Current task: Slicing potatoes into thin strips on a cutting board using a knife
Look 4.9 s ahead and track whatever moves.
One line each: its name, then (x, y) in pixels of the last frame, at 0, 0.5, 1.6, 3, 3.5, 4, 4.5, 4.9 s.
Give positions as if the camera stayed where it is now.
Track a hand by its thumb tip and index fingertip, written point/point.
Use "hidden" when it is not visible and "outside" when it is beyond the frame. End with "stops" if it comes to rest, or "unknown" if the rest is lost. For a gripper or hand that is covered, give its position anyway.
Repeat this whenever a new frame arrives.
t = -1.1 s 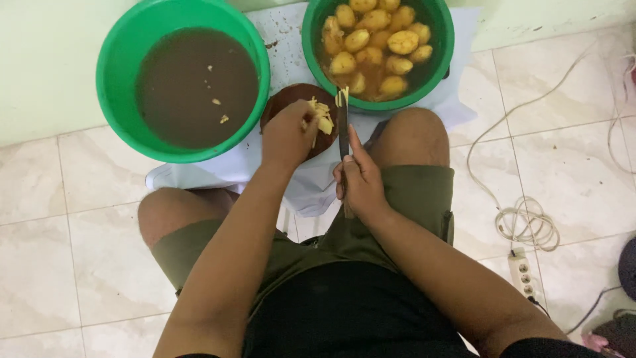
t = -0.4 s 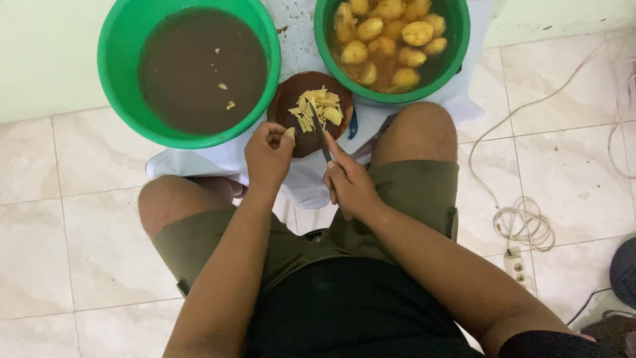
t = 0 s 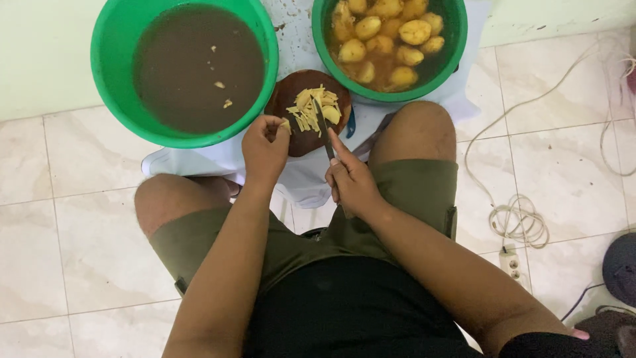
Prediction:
kitchen knife: (330, 153) (328, 154) (310, 158) (330, 158) (336, 152) (331, 154) (338, 150) (314, 153)
small potato slice: (284, 125) (289, 135) (291, 136) hidden hidden hidden hidden (291, 142)
left hand: (283, 130)/(285, 127) (286, 135)/(289, 131) (293, 146)/(285, 134) (305, 144)/(312, 122) (296, 132)/(304, 108) (299, 140)/(309, 131) (295, 121)/(299, 103) (291, 147)/(286, 135)
right hand: (337, 163)/(331, 131) (336, 163)/(328, 132) (325, 177)/(309, 147) (339, 160)/(328, 131) (344, 164)/(335, 132) (336, 174)/(324, 148) (345, 166)/(334, 134) (332, 179)/(315, 151)

